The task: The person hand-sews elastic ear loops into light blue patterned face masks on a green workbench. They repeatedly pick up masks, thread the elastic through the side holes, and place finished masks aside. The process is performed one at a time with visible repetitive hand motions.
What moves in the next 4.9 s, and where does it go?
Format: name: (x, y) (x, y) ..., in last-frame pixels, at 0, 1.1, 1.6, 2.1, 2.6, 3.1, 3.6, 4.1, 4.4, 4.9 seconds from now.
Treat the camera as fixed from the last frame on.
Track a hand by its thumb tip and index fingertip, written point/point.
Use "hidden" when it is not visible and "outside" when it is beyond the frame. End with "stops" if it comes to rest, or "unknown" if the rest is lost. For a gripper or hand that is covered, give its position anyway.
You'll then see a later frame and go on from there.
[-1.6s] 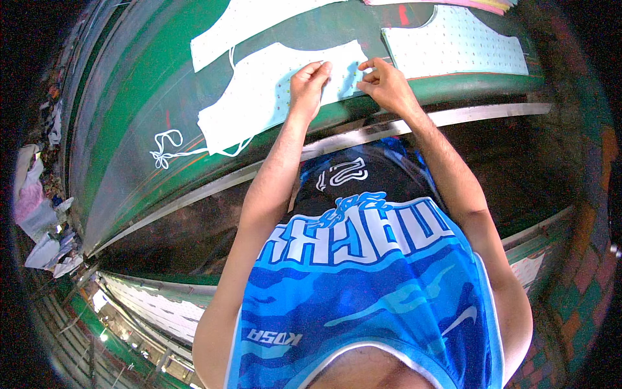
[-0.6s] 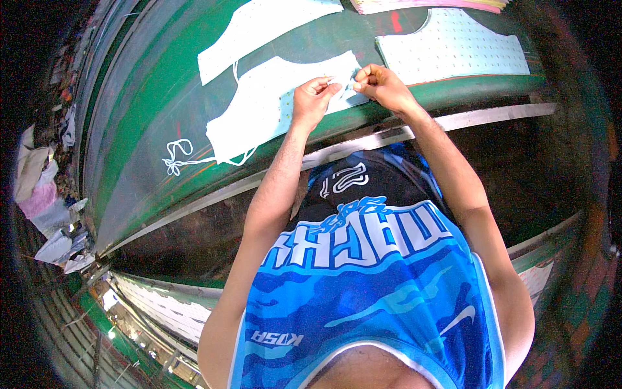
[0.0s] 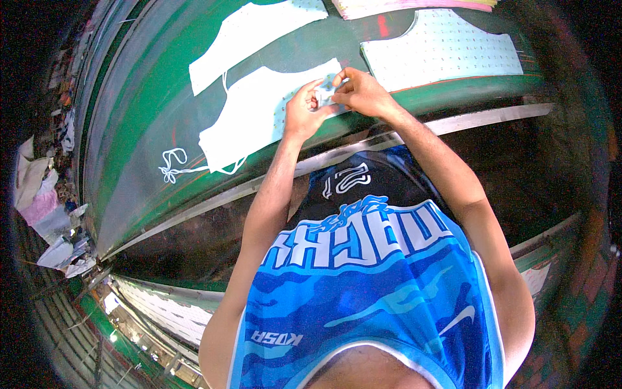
light blue patterned fabric panels: (264, 112) (265, 114) (266, 112) (268, 112) (268, 110) (268, 109) (270, 105) (286, 95) (291, 89) (291, 86)
left hand: (332, 104)/(322, 83) (310, 90)/(307, 82) (327, 91)/(322, 86) (344, 104)/(332, 90) (319, 89)/(318, 85) (304, 86)/(304, 81) (316, 81)/(317, 76) (341, 71)/(342, 67) (356, 67)/(356, 62) (359, 67)/(359, 62)
right hand: (334, 95)/(337, 84) (340, 88)/(346, 80) (345, 90)/(343, 86) (340, 89)/(340, 82) (351, 82)/(353, 78) (336, 84)/(348, 82) (343, 82)/(353, 71) (371, 75)/(378, 64) (378, 68)/(388, 65) (381, 62)/(391, 61)

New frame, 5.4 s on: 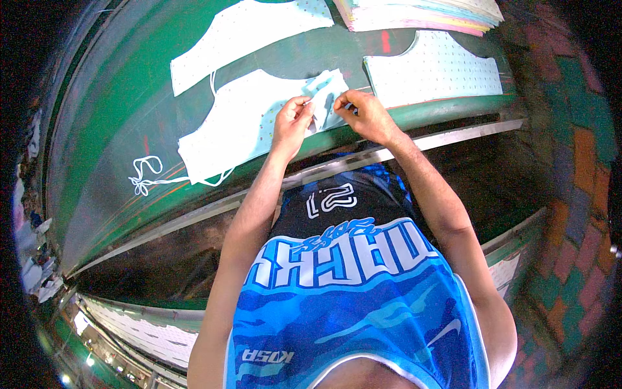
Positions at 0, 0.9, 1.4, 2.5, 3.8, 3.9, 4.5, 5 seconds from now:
light blue patterned fabric panels: (259, 121) (253, 124) (252, 120) (249, 119) (255, 119) (259, 119) (249, 123) (261, 82)
left hand: (312, 104)/(312, 100) (320, 122)/(321, 114) (309, 107)/(310, 96) (292, 92)/(290, 85) (323, 114)/(321, 101) (326, 114)/(325, 103) (331, 127)/(338, 118) (198, 161)/(203, 134)
right hand: (341, 111)/(338, 106) (332, 127)/(333, 102) (332, 110)/(330, 80) (315, 96)/(322, 99) (328, 77)/(317, 87) (320, 80)/(325, 73) (240, 108)/(229, 103) (345, 21)/(320, 7)

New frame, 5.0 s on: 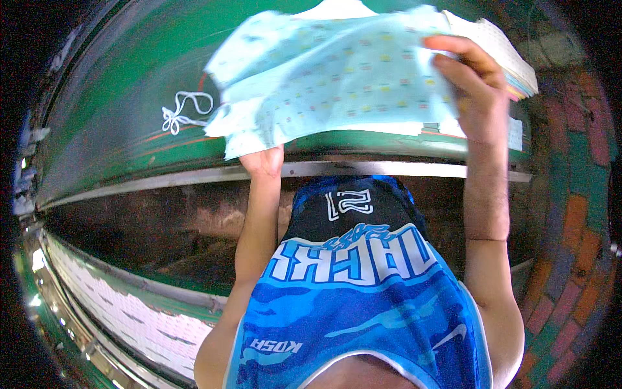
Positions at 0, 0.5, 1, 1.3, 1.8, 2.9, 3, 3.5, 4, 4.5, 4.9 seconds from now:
light blue patterned fabric panels: (335, 78) (415, 136) (409, 177) (436, 127) (420, 113) (418, 117) (418, 117) (411, 109) (417, 108) (428, 109) (440, 105)
left hand: (234, 129)/(250, 105) (316, 121)/(318, 110) (302, 139)/(299, 120) (326, 96)/(330, 86) (335, 109)/(336, 98) (331, 135)/(333, 114) (331, 132)/(334, 112) (344, 108)/(346, 97) (345, 108)/(347, 100) (378, 97)/(373, 82) (411, 84)/(415, 57)
right hand: (435, 59)/(421, 40) (510, 148)/(507, 138) (493, 204)/(492, 191) (522, 152)/(521, 134) (491, 136)/(487, 116) (496, 153)/(490, 128) (495, 152)/(489, 127) (451, 124)/(450, 113) (377, 154)/(374, 146) (380, 120)/(349, 130) (427, 112)/(389, 104)

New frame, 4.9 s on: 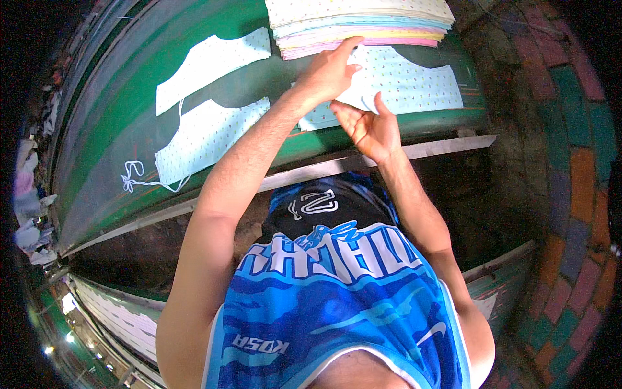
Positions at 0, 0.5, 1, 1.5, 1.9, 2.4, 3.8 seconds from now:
light blue patterned fabric panels: (394, 84) (393, 85) (375, 87) (374, 88) (375, 86) (386, 83) (494, 47)
left hand: (358, 70)/(358, 42) (340, 67)/(332, 54) (325, 105)/(322, 102) (304, 106)/(300, 101) (299, 113)/(299, 92) (322, 73)/(328, 75) outside
right hand: (383, 93)/(343, 95) (349, 86)/(356, 58) (386, 69)/(381, 70) (400, 75)/(387, 70) (442, 46)/(424, 39) (327, 107)/(332, 91) (505, 104)/(487, 80)

